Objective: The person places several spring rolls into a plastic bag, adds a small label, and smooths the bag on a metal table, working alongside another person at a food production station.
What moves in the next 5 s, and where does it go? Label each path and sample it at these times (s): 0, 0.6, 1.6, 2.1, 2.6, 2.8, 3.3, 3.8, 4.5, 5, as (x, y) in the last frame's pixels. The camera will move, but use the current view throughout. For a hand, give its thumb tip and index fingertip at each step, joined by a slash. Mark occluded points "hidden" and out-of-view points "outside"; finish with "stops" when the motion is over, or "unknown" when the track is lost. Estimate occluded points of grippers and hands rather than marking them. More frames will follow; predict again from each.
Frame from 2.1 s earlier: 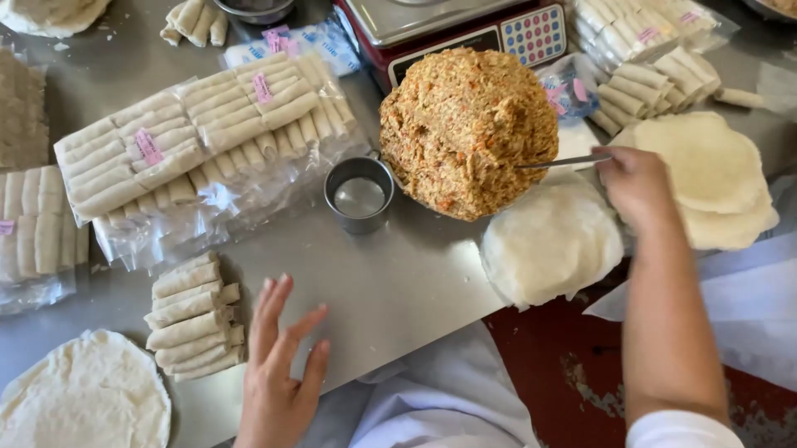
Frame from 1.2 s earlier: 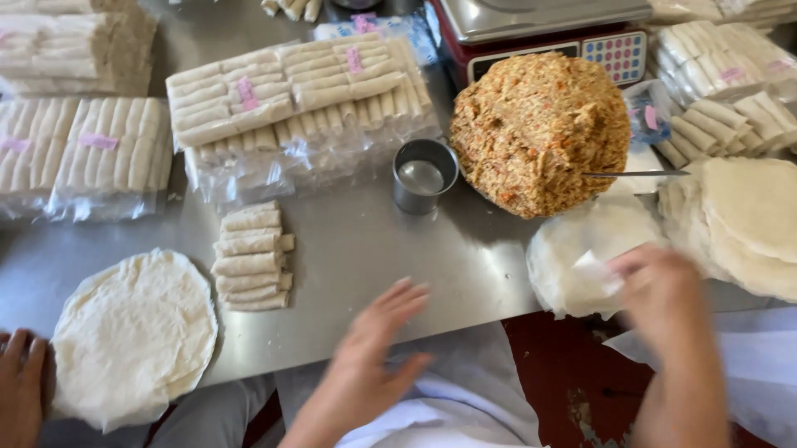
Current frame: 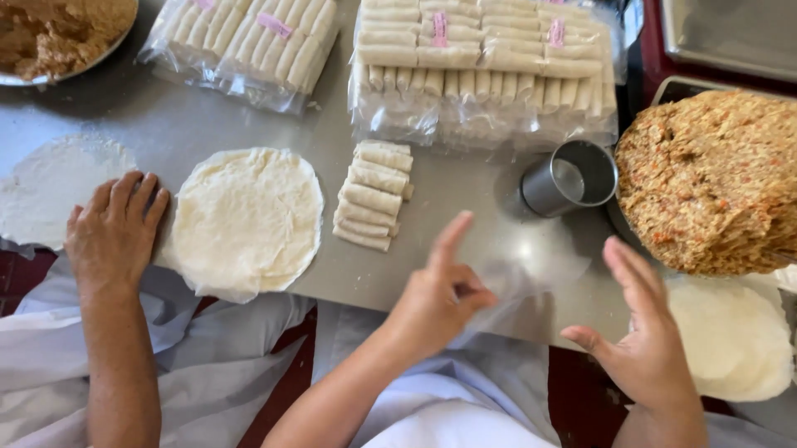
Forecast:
clear plastic bag: (517, 284) (502, 269) (439, 223) stops
bunch of five spring rolls: hidden hidden (367, 194) (447, 258) (362, 261) (355, 260) (366, 235) (371, 240) (385, 236) (363, 247)
left hand: (492, 300)/(466, 215) (464, 246)/(477, 180) (354, 231)/(355, 196) (439, 260)/(450, 220) (350, 236)/(355, 213) (344, 232)/(349, 211) (363, 212)/(367, 192) (381, 222)/(373, 196) (398, 231)/(386, 203) (368, 237)/(353, 207)
right hand: (571, 332)/(609, 248) (562, 302)/(559, 336) (401, 213)/(380, 158) (469, 270)/(478, 243) (399, 187)/(402, 161) (397, 192)/(394, 169) (389, 186)/(380, 176) (407, 217)/(394, 201) (423, 235)/(415, 205) (402, 159)/(394, 147)

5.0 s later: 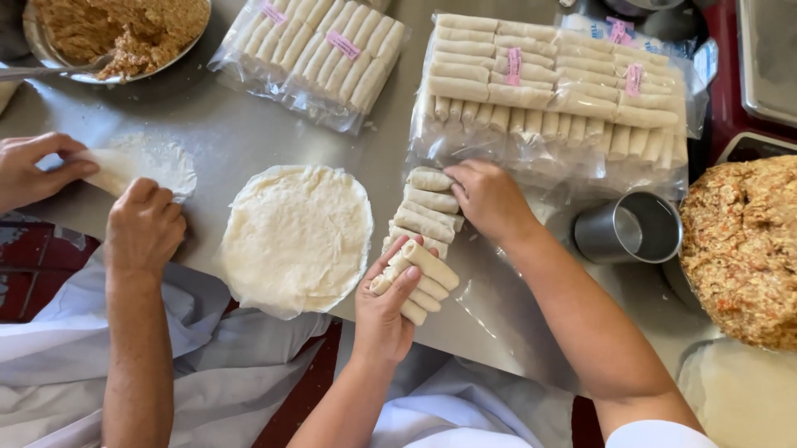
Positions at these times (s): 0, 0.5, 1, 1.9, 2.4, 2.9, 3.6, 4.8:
clear plastic bag: (529, 305) (529, 305) (529, 305) (529, 305) (538, 302) (540, 302) (531, 303) (547, 296)
bunch of five spring rolls: (415, 279) (431, 264) (606, 340) (670, 421) (679, 412) (668, 408) (636, 382) (582, 326)
left hand: (422, 270)/(406, 236) (435, 259)/(425, 230) (606, 333)/(595, 295) (579, 365)/(566, 363) (562, 348)/(571, 352) (539, 341)/(564, 349) (560, 352)/(585, 338) (591, 378)/(625, 346)
right hand: (454, 187)/(446, 174) (479, 255)/(469, 232) (646, 390)/(637, 298) outside/(684, 385) (663, 441)/(699, 375) (655, 438)/(683, 368) (595, 403)/(645, 358) (590, 367)/(608, 305)

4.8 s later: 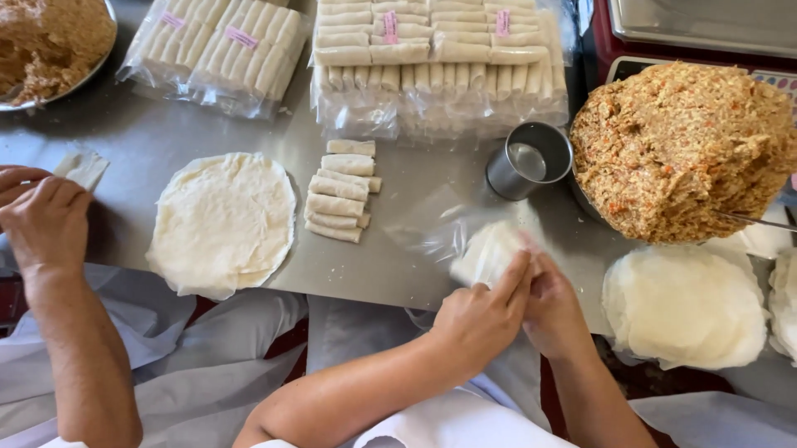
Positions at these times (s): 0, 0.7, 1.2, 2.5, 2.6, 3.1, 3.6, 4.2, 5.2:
clear plastic bag: (458, 236) (451, 197) (514, 202) (472, 237) (459, 233) (448, 249) (464, 263) (464, 263) (455, 252)
bunch of five spring rolls: (488, 255) (461, 217) (516, 198) (464, 213) (446, 217) (421, 230) (434, 245) stops
single spring roll: hidden (350, 149) (350, 149) (350, 149) (350, 149) (350, 149) (350, 153) (483, 158) (543, 326)
left hand: (506, 302)/(528, 266) (492, 276)/(511, 250) (457, 282)/(454, 234) (474, 296)/(432, 228) (498, 350)/(504, 310) (440, 267)/(458, 257) (326, 153)/(332, 155) (406, 224)/(410, 194) (515, 290)/(537, 278)
right hand: (507, 294)/(518, 237) (485, 240)/(517, 201) (510, 239)/(573, 179) (445, 254)/(506, 187) (434, 252)/(482, 191) (447, 272)/(452, 221) (589, 276)/(581, 253) (492, 165)/(494, 150) (549, 341)/(552, 325)

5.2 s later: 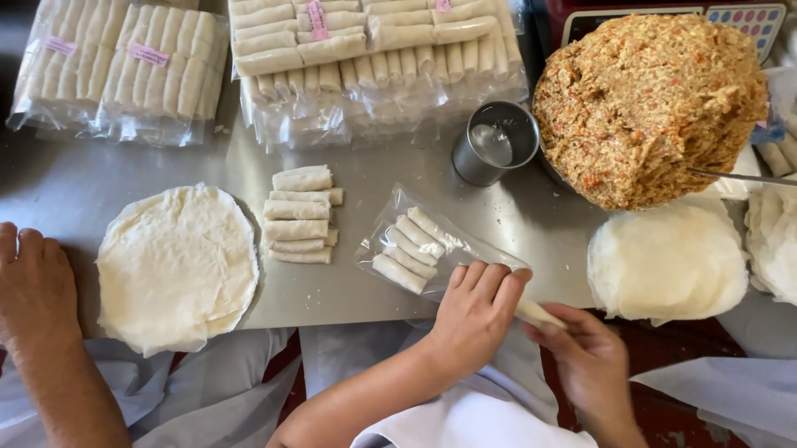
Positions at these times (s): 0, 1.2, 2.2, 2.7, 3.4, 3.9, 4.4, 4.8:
clear plastic bag: (436, 253) (414, 250) (453, 286) (439, 258) (375, 254) stops
bunch of five spring rolls: (412, 249) (416, 230) (439, 310) (424, 286) (358, 223) stops
bunch of six spring rolls: hidden hidden hidden hidden hidden (300, 229) (280, 256) (335, 273)
left hand: (504, 290)/(524, 273) (454, 246)/(419, 208) (366, 304)/(386, 312) (384, 276)/(421, 247) (441, 326)/(451, 321) (316, 280)/(311, 254) (277, 264)/(277, 231) (330, 277)/(340, 256)
right hand: (545, 326)/(546, 308) (460, 321)/(460, 316) (518, 226)/(542, 224) (499, 194)/(488, 201) (321, 249)/(316, 197) (324, 234)/(308, 207) (296, 298)/(286, 244) (356, 278)/(349, 246)

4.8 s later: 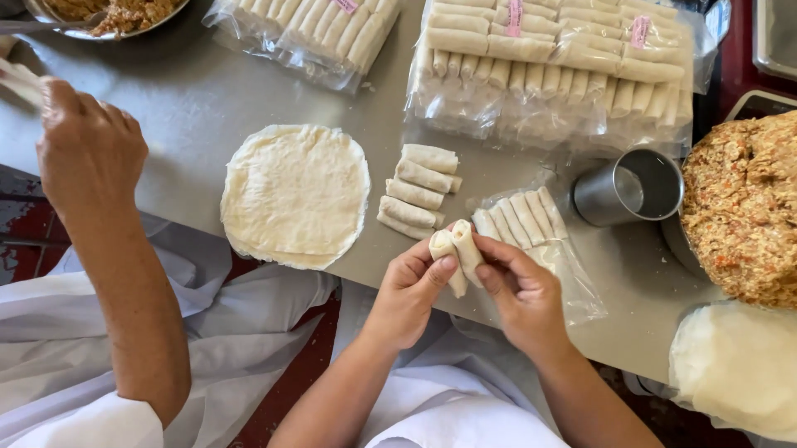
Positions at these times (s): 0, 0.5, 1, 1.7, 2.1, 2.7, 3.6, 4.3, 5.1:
bunch of six spring rolls: (457, 255) (403, 257) (404, 253) (405, 242) (416, 228) (401, 230) (433, 234) (398, 235) (402, 237)
left hand: (454, 257)/(466, 241) (402, 232)/(409, 213) (403, 227)/(411, 208) (405, 216)/(414, 197) (413, 199)/(426, 182) (398, 202)/(407, 181) (452, 224)/(447, 192) (397, 214)/(401, 192) (414, 226)/(411, 205)
right hand: (477, 267)/(478, 235) (454, 177)/(451, 148) (447, 167)/(442, 156) (448, 155)/(441, 151) (458, 152)/(448, 137) (448, 153)/(445, 145) (451, 235)/(453, 205) (459, 146)/(447, 131) (418, 244)/(416, 208)

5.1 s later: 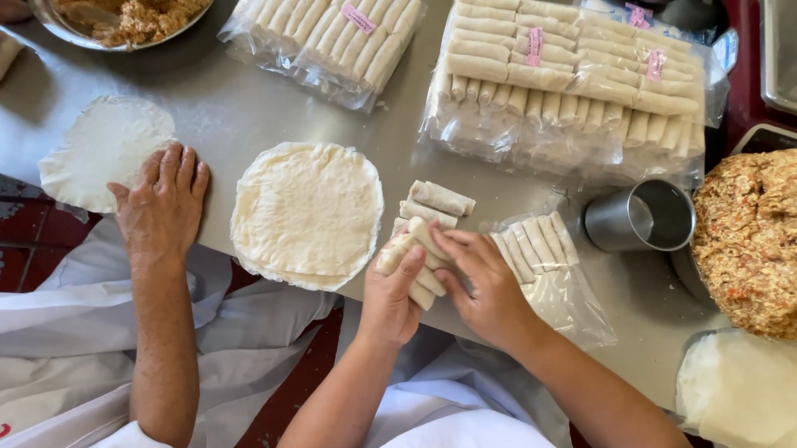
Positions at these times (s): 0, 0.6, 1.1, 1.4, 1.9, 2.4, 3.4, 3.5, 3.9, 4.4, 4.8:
clear plastic bag: (550, 274) (550, 274) (550, 274) (550, 274) (550, 274) (550, 274) (557, 281) (555, 280) (562, 289) (545, 296) (543, 311)
bunch of six spring rolls: (415, 259) (404, 262) (426, 257) (498, 289) outside (609, 406) (602, 378) (586, 385) (574, 333) (551, 314) (559, 331)
left hand: (427, 248)/(422, 225) (405, 254)/(410, 233) (432, 245)/(429, 243) (509, 276)/(496, 283) (744, 446)/(724, 425) (573, 361)/(564, 330) (586, 345)/(617, 325) (590, 350)/(619, 326) (614, 369)/(644, 350) (626, 390)/(677, 380) (462, 293)/(482, 281)
right hand: (433, 268)/(431, 231) (453, 219)/(450, 208) (459, 264)/(456, 235) (529, 303)/(538, 255) (775, 429)/outside (601, 441)/(635, 383) (571, 399)/(619, 361) (555, 403)/(588, 352) (572, 384)/(596, 323) (574, 339)/(576, 328) (472, 225)/(469, 174)

